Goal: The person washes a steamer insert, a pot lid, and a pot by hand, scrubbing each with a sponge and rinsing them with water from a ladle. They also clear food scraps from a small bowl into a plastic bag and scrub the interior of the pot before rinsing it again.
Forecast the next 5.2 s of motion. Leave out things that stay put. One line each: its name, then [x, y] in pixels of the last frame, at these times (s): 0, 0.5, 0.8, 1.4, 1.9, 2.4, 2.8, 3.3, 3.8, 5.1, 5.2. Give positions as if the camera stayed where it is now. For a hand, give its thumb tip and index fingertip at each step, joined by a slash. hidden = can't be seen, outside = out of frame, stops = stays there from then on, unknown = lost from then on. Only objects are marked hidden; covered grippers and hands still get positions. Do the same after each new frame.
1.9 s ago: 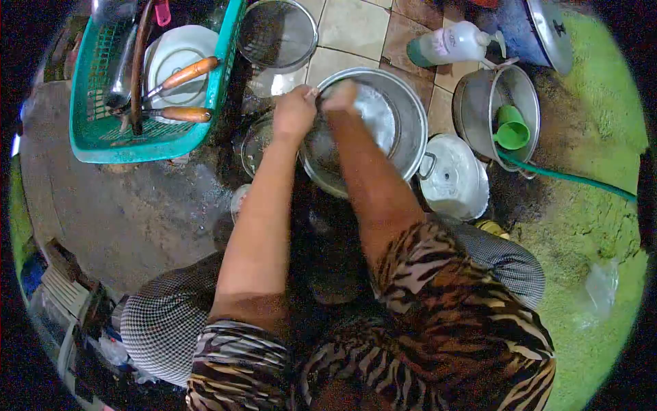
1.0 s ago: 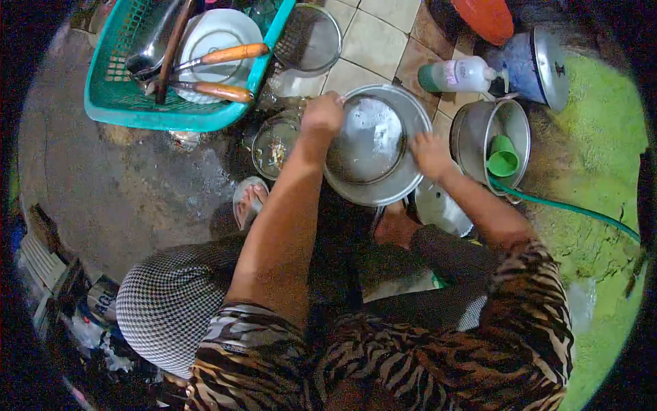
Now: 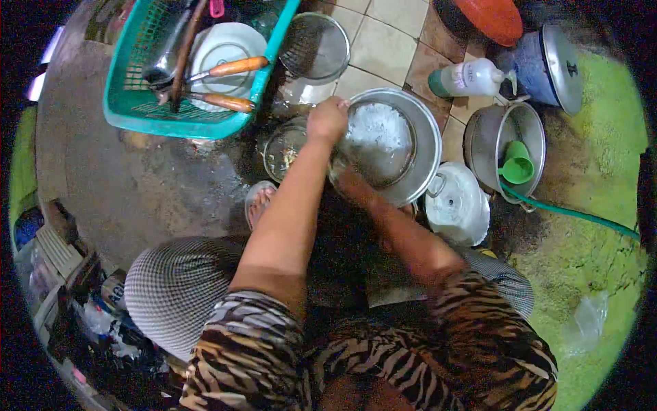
large aluminium pot with scorched bottom: [385, 147] [382, 147] [393, 140] [451, 141] [506, 157] [540, 156] [560, 140] [585, 146] [446, 52] [414, 44] [414, 44]
small round metal strainer bowl: [288, 150] [288, 150] [293, 155] [353, 152] [396, 143] [415, 138] [421, 122] [418, 115] [352, 146] [340, 116] [340, 118]
green scouring sponge: [337, 170] [431, 118] [453, 140] [516, 111] [577, 153] [610, 165] [619, 175] [614, 222] [536, 104] [453, 93] [425, 75]
left hand: [345, 102]/[341, 104] [259, 137]/[252, 136] [276, 158]/[267, 154] [324, 159]/[318, 151] [374, 158]/[370, 152] [390, 155]/[388, 145] [398, 142]/[390, 128] [392, 144]/[389, 129] [328, 167]/[329, 156] [329, 129]/[326, 126] [326, 120]/[314, 122]
right hand: [335, 164]/[329, 162] [420, 128]/[435, 115] [445, 139]/[450, 134] [509, 131]/[514, 116] [575, 169]/[583, 154] [605, 182]/[616, 171] [603, 184]/[626, 186] [597, 223]/[630, 235] [520, 104]/[529, 100] [451, 96]/[452, 94] [428, 75]/[433, 69]

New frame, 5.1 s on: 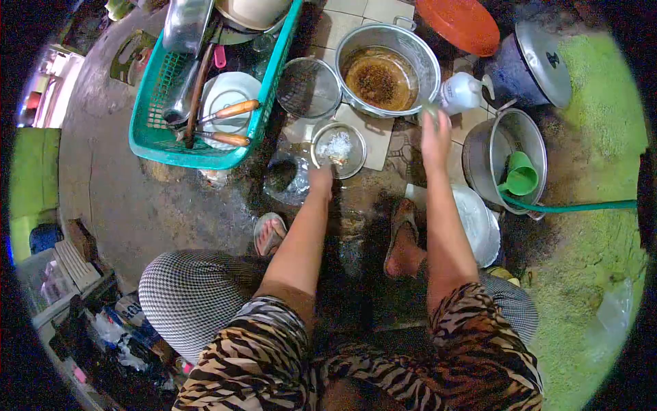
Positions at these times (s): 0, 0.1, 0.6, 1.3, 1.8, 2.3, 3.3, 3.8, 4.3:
large aluminium pot with scorched bottom: [387, 71] [387, 71] [397, 131] [405, 142] [411, 150] [412, 155] [413, 158] stops
small round metal strainer bowl: [338, 150] [337, 151] [323, 166] stops
green scouring sponge: [431, 111] [399, 98] [403, 174] [404, 134] [382, 144] [373, 173] [370, 172] hidden hidden
left hand: [327, 161]/[324, 160] [323, 154]/[314, 157] [352, 137]/[341, 130] [367, 124]/[367, 106] [374, 124]/[379, 107] [376, 125]/[381, 110] [379, 125]/[382, 113] [383, 122]/[385, 112] [387, 117]/[390, 111]
right hand: [428, 114]/[432, 112] [401, 97]/[407, 92] [388, 164]/[390, 168] [404, 127]/[409, 125] [379, 135]/[387, 129] [385, 163]/[385, 158] [368, 161]/[367, 158] [403, 199]/[405, 195] [398, 122]/[385, 118]

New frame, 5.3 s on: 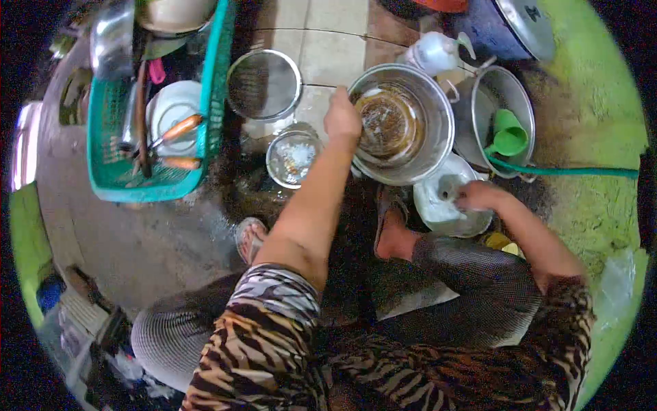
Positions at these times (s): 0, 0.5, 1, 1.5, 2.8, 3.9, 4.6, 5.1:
large aluminium pot with scorched bottom: [397, 124] [352, 65] stops
small round metal strainer bowl: [296, 158] [296, 158] [296, 158] [296, 158] [296, 158] [285, 196] [170, 225] [176, 225]
green scouring sponge: [452, 189] [461, 173] stops
clear plastic bag of food scraps: hidden [183, 188] [183, 188] [170, 186] [193, 242] [196, 235] [168, 241] [180, 236]
left hand: [353, 108]/[346, 93] [309, 199]/[299, 188] [124, 275]/[117, 271] [182, 197]/[179, 192] [168, 247]/[170, 240] [166, 241]/[175, 236] [140, 241]/[148, 233] [154, 244]/[158, 238]
right hand: [457, 208]/[463, 198] [416, 144]/[404, 152] [333, 146]/[332, 144] [300, 228]/[301, 226] [214, 217]/[203, 203] [296, 189]/[294, 187] [185, 217]/[172, 213] [186, 210]/[169, 210]

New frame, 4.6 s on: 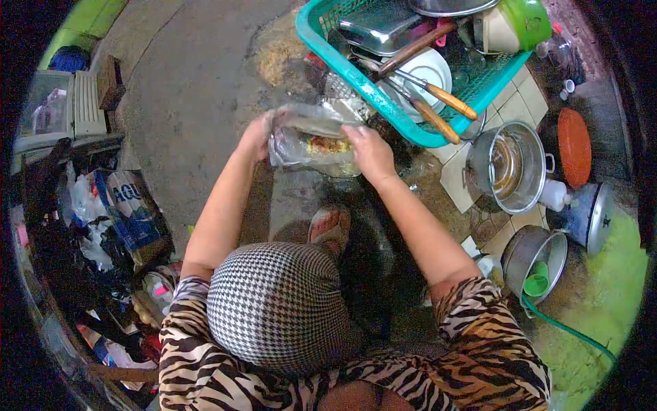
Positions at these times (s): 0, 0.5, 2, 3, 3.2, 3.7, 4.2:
small round metal strainer bowl: [318, 132] [316, 136] [456, 220] [456, 220] [456, 220] [484, 236] [486, 236]
clear plastic bag of food scraps: [313, 143] [313, 147] [329, 140] [330, 141] [333, 142] [334, 144] [340, 146]
left hand: [281, 110]/[293, 113] [276, 127]/[282, 126] [277, 124]/[286, 123] [283, 126]/[291, 124] [289, 129]/[297, 126] [293, 130]/[299, 130] [305, 129]/[305, 129]
right hand: [358, 145]/[350, 129] [354, 139]/[339, 122] [401, 128]/[399, 116] [398, 204]/[396, 197] [402, 215]/[404, 202] [449, 240]/[448, 226] [399, 187]/[395, 188]

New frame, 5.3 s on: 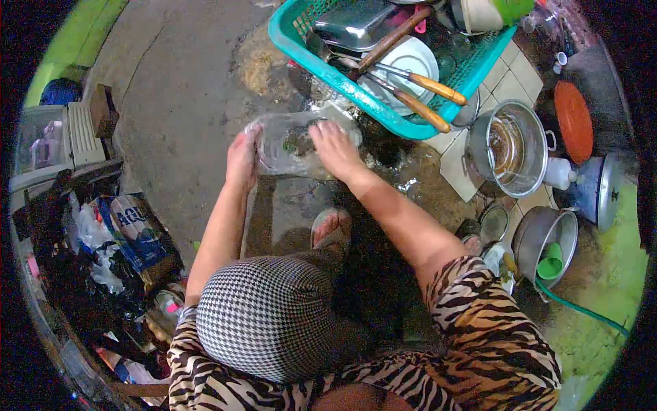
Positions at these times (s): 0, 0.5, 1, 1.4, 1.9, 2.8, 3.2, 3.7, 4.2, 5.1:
dark wire mesh drain cover: [302, 141] [299, 131] [289, 128] [288, 130] [294, 124] [380, 186] [381, 193] [378, 192] [394, 214] [370, 200]
left hand: [258, 128]/[262, 126] [258, 125]/[260, 126] [255, 125]/[258, 126] [254, 126]/[256, 128] [261, 127]/[263, 128] [361, 199]/[363, 175] [350, 195]/[350, 198] [340, 196]/[347, 200] [313, 153]/[310, 154] [346, 169]/[346, 169]
right hand: [321, 139]/[313, 128] [315, 130]/[292, 118] [313, 125]/[292, 113] [303, 130]/[285, 121] [318, 122]/[307, 106] [395, 194]/[389, 179] [399, 199]/[392, 185] [395, 195]/[393, 183] [415, 204]/[413, 194] [393, 207]/[391, 194]

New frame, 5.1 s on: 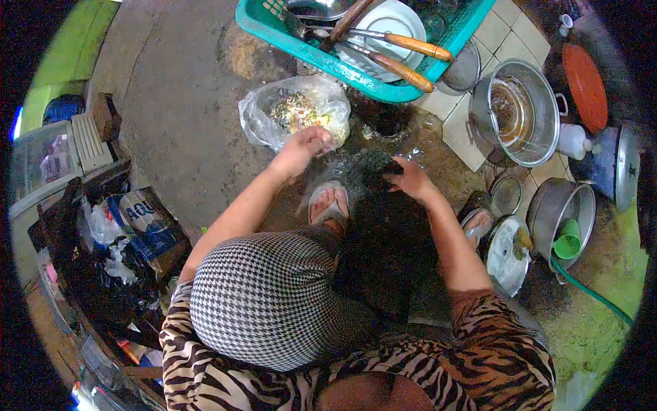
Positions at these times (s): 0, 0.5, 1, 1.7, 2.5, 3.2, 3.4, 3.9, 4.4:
dark wire mesh drain cover: [364, 173] [375, 156] [369, 162] [450, 183] stops
left hand: [328, 141]/[331, 142] [341, 155]/[339, 144] [337, 150]/[335, 148] [283, 111]/[280, 108] [262, 105]/[259, 92] [257, 110]/[240, 104] [262, 116]/[253, 116] [265, 122]/[261, 119] [255, 122]/[254, 122]
right hand: [388, 179]/[386, 165] [389, 166]/[390, 155] [381, 171]/[388, 158] [460, 191]/[467, 183] [368, 132]/[367, 126] [381, 144]/[376, 139] [379, 146]/[375, 141] [328, 126]/[325, 115] [383, 139]/[386, 131]

